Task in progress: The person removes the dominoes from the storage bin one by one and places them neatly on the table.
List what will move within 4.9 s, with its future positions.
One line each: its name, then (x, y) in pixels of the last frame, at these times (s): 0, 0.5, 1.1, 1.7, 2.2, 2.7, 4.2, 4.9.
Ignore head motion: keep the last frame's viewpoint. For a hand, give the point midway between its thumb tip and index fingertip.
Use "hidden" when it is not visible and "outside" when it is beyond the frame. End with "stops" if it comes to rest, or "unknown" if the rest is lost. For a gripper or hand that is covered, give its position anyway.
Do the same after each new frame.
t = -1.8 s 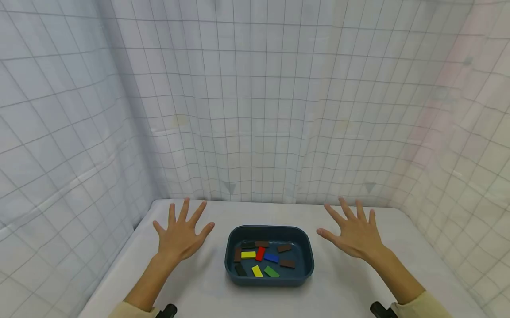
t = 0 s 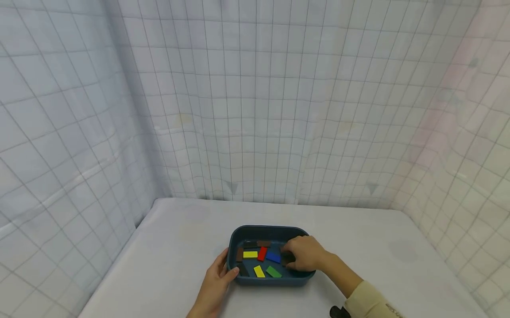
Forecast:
brown domino: (287, 261) (287, 260) (290, 247) (303, 235) (324, 230) (337, 234) (346, 252) (345, 253)
right hand: (274, 258) (274, 262) (273, 247) (289, 238) (312, 232) (325, 236) (333, 247) (330, 238)

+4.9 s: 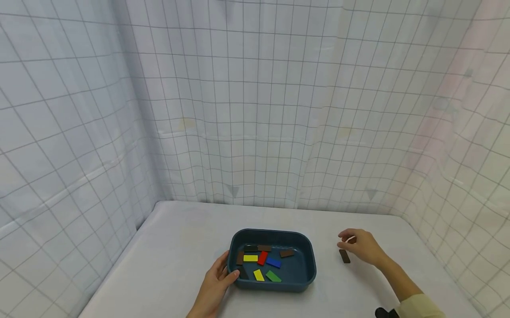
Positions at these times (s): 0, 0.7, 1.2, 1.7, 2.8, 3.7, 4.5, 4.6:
brown domino: (287, 253) (287, 253) (287, 253) (287, 253) (284, 252) (286, 241) (308, 233) (310, 233)
right hand: (330, 241) (311, 235) (293, 235) (278, 241) (272, 256) (273, 244) (297, 235) (299, 235)

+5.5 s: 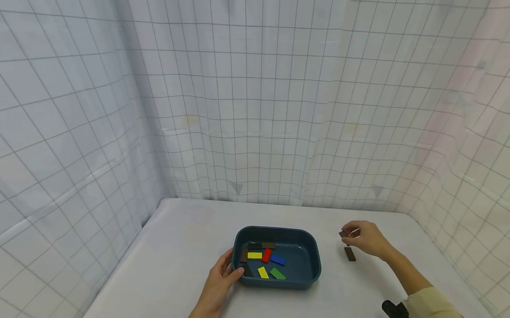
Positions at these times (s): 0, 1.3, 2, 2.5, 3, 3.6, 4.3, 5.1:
brown domino: (345, 234) (363, 254) stops
right hand: (333, 236) (352, 251) (353, 250) (344, 243) (330, 238) (297, 237) (267, 257) (267, 261)

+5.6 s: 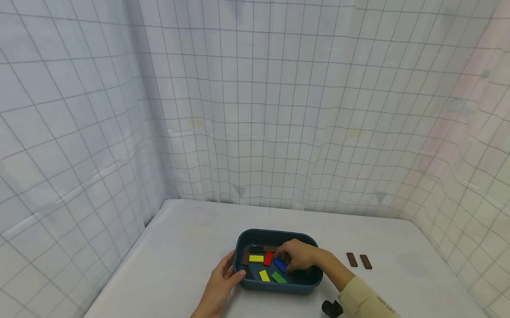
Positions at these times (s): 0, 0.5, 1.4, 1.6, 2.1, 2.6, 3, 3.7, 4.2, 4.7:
blue domino: (280, 264) (284, 256) (304, 247) (308, 245) (324, 242) (347, 246) (360, 250) (376, 260) stops
right hand: (272, 265) (275, 256) (294, 248) (299, 246) (314, 244) (337, 248) (350, 253) (368, 262) (370, 263) (368, 259)

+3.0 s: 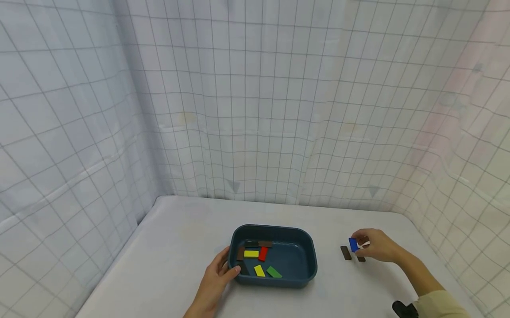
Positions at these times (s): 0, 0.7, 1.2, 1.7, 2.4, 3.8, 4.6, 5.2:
blue domino: (354, 245) (369, 254) stops
right hand: (344, 247) (361, 255) (363, 256) (361, 252) (347, 240) (289, 239) (266, 267) (264, 270)

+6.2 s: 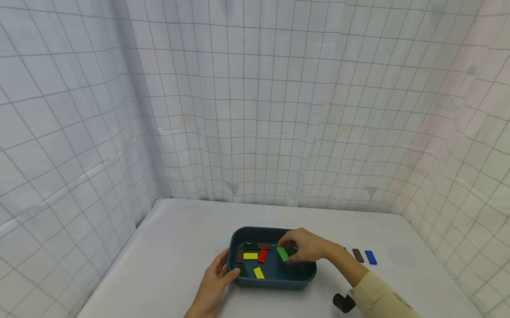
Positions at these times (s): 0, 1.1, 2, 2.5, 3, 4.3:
green domino: (283, 254) (315, 241) (348, 240) (366, 244) (379, 252) (382, 257)
right hand: (274, 254) (305, 242) (338, 242) (357, 247) (371, 253) (371, 252)

